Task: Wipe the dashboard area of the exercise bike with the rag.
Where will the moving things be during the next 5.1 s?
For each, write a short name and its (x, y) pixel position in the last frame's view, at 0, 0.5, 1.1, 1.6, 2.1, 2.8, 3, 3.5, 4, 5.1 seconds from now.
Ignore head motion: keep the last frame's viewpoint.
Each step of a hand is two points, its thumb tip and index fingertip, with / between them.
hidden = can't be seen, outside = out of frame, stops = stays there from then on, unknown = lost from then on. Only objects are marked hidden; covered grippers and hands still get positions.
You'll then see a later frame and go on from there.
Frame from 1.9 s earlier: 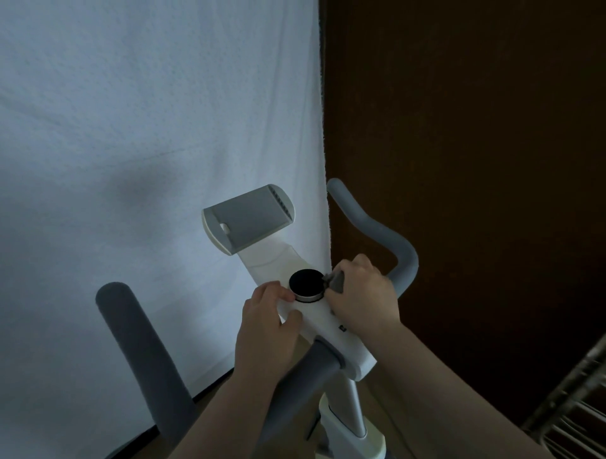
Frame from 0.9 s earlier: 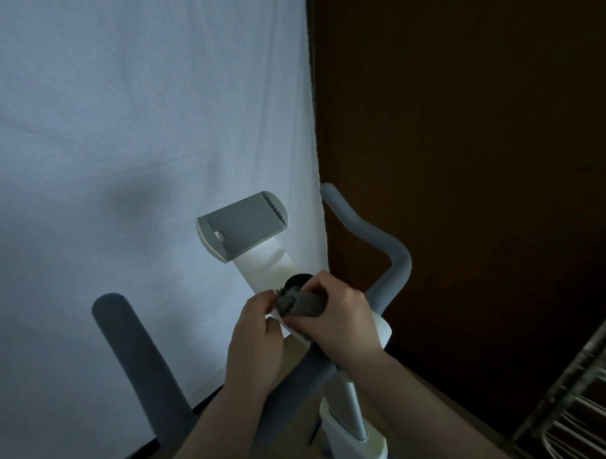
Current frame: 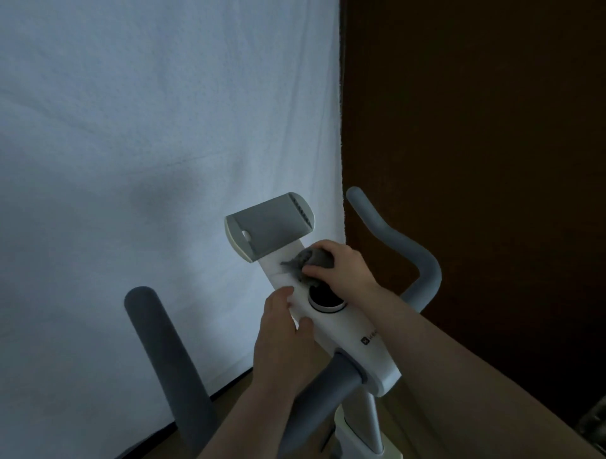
gray rag: (311, 262) (303, 253) (295, 252) (310, 250) (312, 263) (345, 271) (353, 295) (296, 299) (289, 298) (354, 297)
left hand: (305, 310)/(293, 282) (308, 311)/(289, 279) (311, 313)/(296, 283) (313, 314)/(295, 285) (307, 305)/(285, 273) (310, 314)/(293, 283) (313, 312)/(301, 285) (284, 325)/(285, 291) (278, 329)/(275, 294) (309, 315)/(309, 287)
right hand: (302, 270)/(306, 251) (293, 255)/(303, 241) (287, 253)/(300, 236) (304, 254)/(312, 239) (310, 270)/(313, 255) (337, 277)/(349, 276) (346, 306)/(353, 295) (289, 304)/(286, 289) (285, 310)/(284, 289) (356, 302)/(359, 301)

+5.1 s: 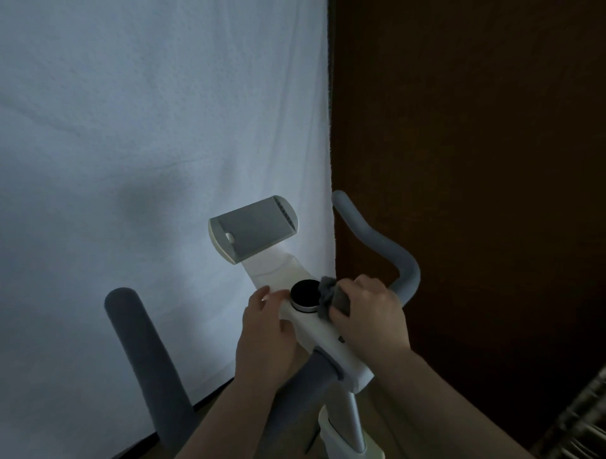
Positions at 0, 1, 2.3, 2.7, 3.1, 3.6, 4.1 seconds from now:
gray rag: (332, 297) (339, 319) (386, 358) (364, 347) (351, 317) (331, 334) (349, 337)
left hand: (289, 315)/(289, 288) (300, 322)/(308, 306) (332, 339)/(335, 322) (331, 349)/(334, 336) (326, 344)/(319, 333) (299, 334)/(296, 352) (287, 348)/(290, 358)
right hand: (334, 301)/(337, 301) (331, 323)/(333, 303) (371, 348)/(402, 351) (350, 345)/(357, 323) (338, 319)/(339, 306) (320, 342)/(320, 330) (335, 344)/(332, 328)

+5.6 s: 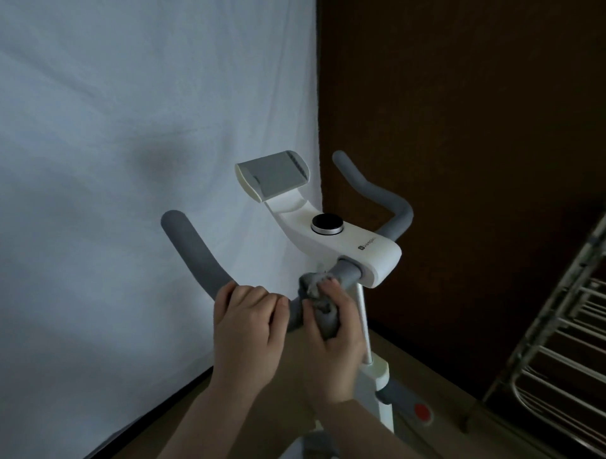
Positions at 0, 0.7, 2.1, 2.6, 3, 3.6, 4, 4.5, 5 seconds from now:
gray rag: (320, 302) (312, 307) (306, 284) (349, 278) (352, 277) (345, 264) (321, 274) (301, 290) (273, 289)
left hand: (276, 296)/(280, 311) (277, 299)/(286, 312) (277, 302)/(284, 310) (278, 303)/(285, 308) (279, 303)/(286, 308) (279, 302)/(284, 310) (279, 299)/(285, 312) (231, 297)/(245, 281) (229, 300)/(240, 275)
right hand: (306, 300)/(323, 280) (297, 310)/(317, 289) (297, 288)/(296, 281) (335, 280)/(359, 270) (342, 272)/(365, 272) (327, 267)/(347, 251) (305, 278)/(311, 266) (288, 297)/(292, 280) (270, 309)/(265, 284)

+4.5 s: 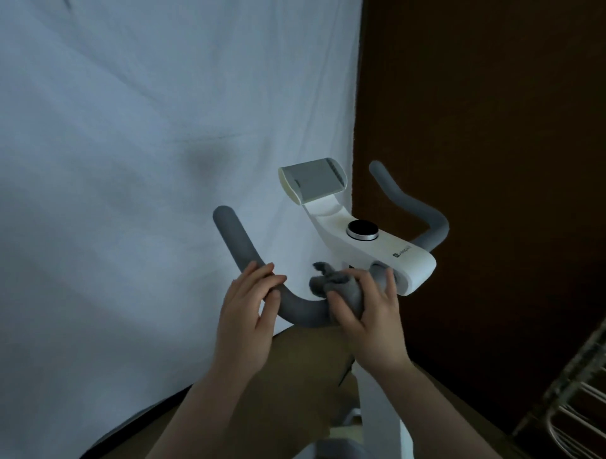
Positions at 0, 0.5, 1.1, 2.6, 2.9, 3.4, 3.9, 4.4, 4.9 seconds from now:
gray rag: (339, 289) (310, 286) (302, 291) (283, 279) (294, 284) (310, 293) (297, 292) (282, 282) (258, 252)
left hand: (273, 288)/(284, 276) (271, 291)/(281, 270) (270, 291)/(280, 272) (262, 289)/(255, 256) (263, 288)/(257, 259) (246, 308)/(260, 266) (244, 305)/(263, 267) (242, 272)/(260, 265) (234, 224)/(245, 206)
right hand: (327, 294)/(331, 278) (306, 304)/(303, 281) (290, 307)/(288, 274) (272, 281)/(277, 268) (283, 293)/(283, 278) (296, 305)/(292, 283) (277, 301)/(299, 272) (262, 290)/(276, 269) (238, 252)/(253, 236)

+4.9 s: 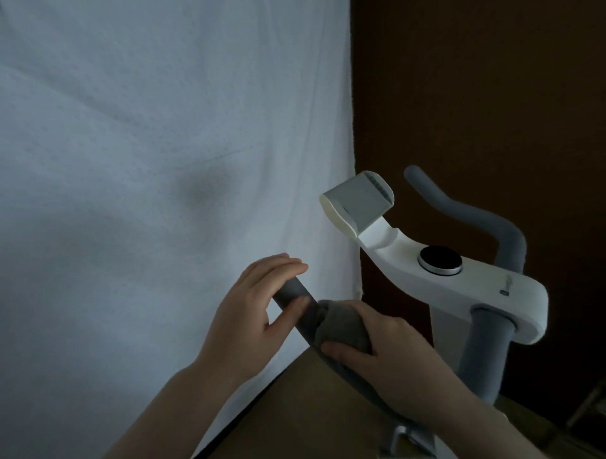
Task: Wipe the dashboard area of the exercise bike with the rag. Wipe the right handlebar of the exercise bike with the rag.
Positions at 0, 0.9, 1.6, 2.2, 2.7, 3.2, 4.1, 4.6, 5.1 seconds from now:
gray rag: (342, 327) (293, 272) (350, 355) (485, 417) (525, 394) (495, 352) (521, 280) (534, 277) (543, 268)
left hand: (303, 295)/(305, 262) (266, 280)/(278, 264) (303, 334)/(327, 302) (370, 395)/(392, 368) (442, 393)/(446, 397) (456, 377)/(465, 377) (557, 342)/(530, 303) (535, 277)/(525, 260) (516, 276)/(515, 271)
right hand: (318, 336)/(323, 300) (265, 275)/(283, 258) (341, 379)/(358, 336) (457, 402)/(507, 397) (498, 378)/(535, 381) (477, 367)/(497, 324) (504, 292)/(506, 267) (523, 282)/(511, 267) (530, 275)/(528, 252)

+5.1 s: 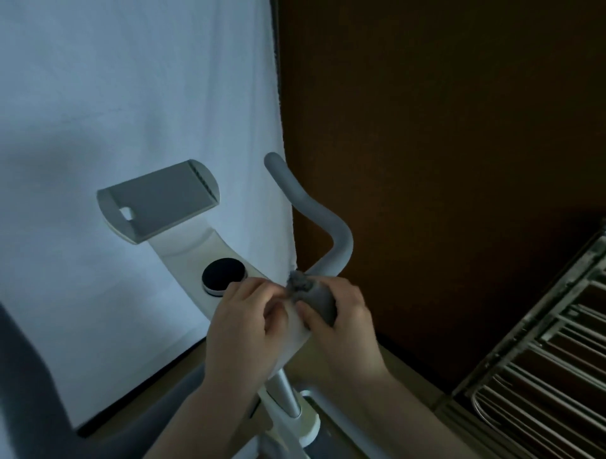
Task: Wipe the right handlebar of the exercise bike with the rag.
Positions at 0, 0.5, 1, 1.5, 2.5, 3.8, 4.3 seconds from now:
gray rag: (313, 297) (322, 299) (323, 300) (343, 296) (307, 293) (308, 282) (317, 288)
left hand: (280, 305)/(286, 297) (286, 291)/(293, 287) (282, 297)/(288, 291) (281, 298)/(288, 293) (279, 284)/(281, 281) (280, 282)/(283, 287) (279, 283)/(282, 289)
right hand: (299, 304)/(304, 279) (307, 309)/(311, 287) (309, 303)/(316, 277) (329, 288)/(338, 276) (299, 301)/(294, 275) (290, 296)/(313, 257) (302, 297)/(317, 273)

